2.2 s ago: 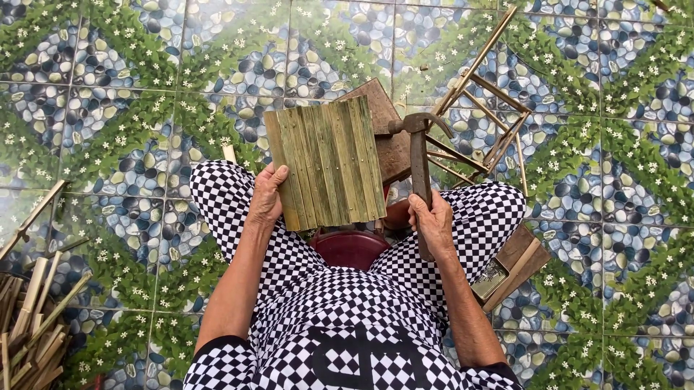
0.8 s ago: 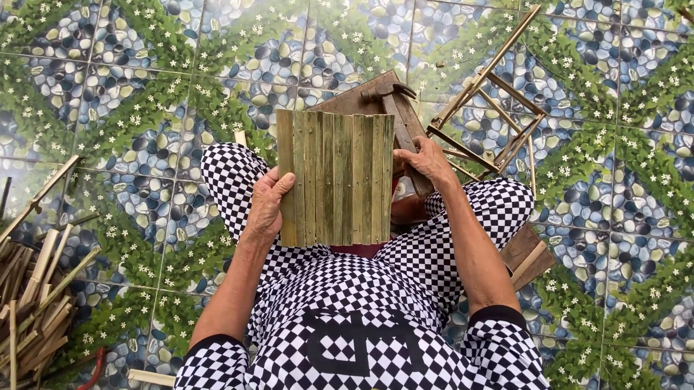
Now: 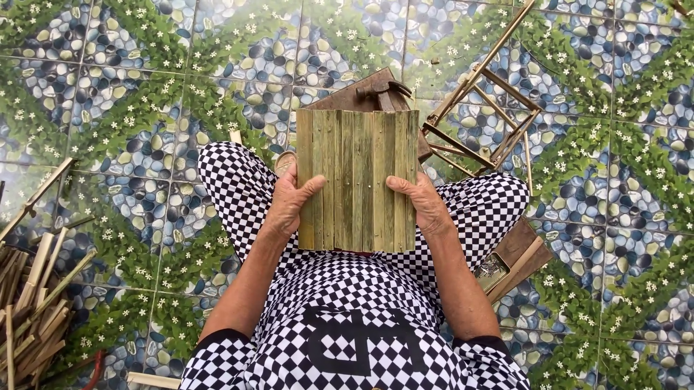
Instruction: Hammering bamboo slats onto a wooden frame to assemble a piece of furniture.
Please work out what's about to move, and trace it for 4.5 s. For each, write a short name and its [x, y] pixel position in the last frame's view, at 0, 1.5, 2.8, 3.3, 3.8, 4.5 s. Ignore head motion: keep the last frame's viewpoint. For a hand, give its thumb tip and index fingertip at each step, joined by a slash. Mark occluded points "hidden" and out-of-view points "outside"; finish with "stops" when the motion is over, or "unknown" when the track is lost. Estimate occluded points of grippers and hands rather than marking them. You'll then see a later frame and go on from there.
bamboo slat panel: [357, 180] [603, 228] [641, 257] [649, 186] [575, 82] [323, 102]
small bamboo chair frame: [485, 113] [486, 113] hidden hidden [282, 67] [180, 115]
left hand: [321, 174]/[312, 162] [514, 64]/[496, 60] unknown
right hand: [379, 172]/[383, 172] [623, 267]/[622, 266] [653, 296]/[653, 298] [680, 228]/[678, 227] [620, 122]/[621, 116] [364, 93]/[375, 87]

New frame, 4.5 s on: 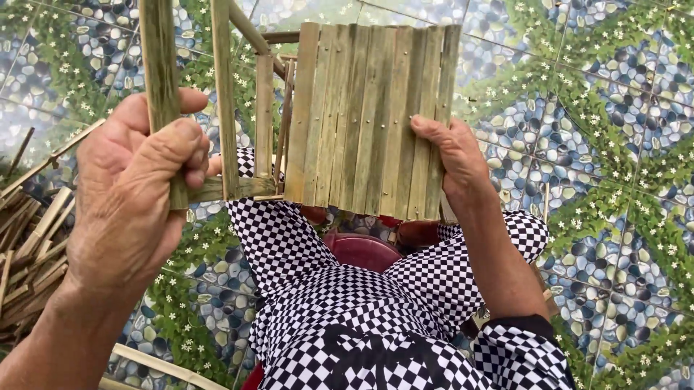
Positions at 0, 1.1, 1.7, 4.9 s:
bamboo slat panel: [371, 119] [349, 104] [347, 100] [296, 64]
small bamboo chair frame: [249, 108] [251, 106] [250, 104] [195, 53]
left hand: [189, 120]/[200, 100] [205, 119]/[215, 98] [198, 118]/[211, 91] outside
right hand: [414, 120]/[422, 115] [419, 67]/[421, 89] [402, 62]/[422, 57] [370, 49]/[356, 40]

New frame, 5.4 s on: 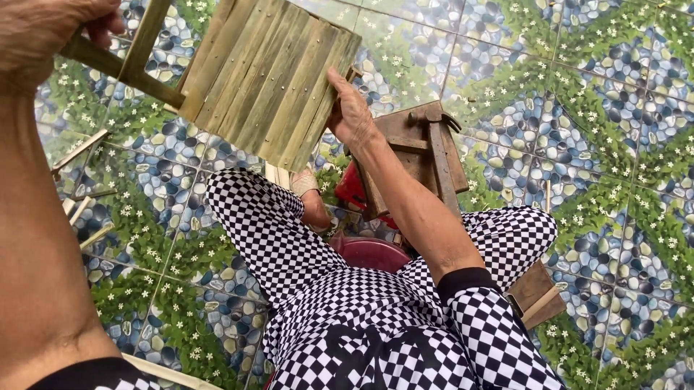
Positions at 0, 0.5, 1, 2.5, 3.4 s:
bamboo slat panel: [276, 81] [276, 115] [276, 113] [288, 168] [294, 167]
small bamboo chair frame: [179, 65] [217, 67] [217, 64] [247, 143] [252, 146]
left hand: outside/[113, 10] [150, 14]/[147, 33] outside/[151, 17] [214, 137]/[215, 153] [216, 142]/[216, 150]
right hand: [328, 70]/[321, 70] [310, 148]/[329, 123] [314, 137]/[323, 123] [318, 167]/[331, 168] [304, 193]/[319, 190]

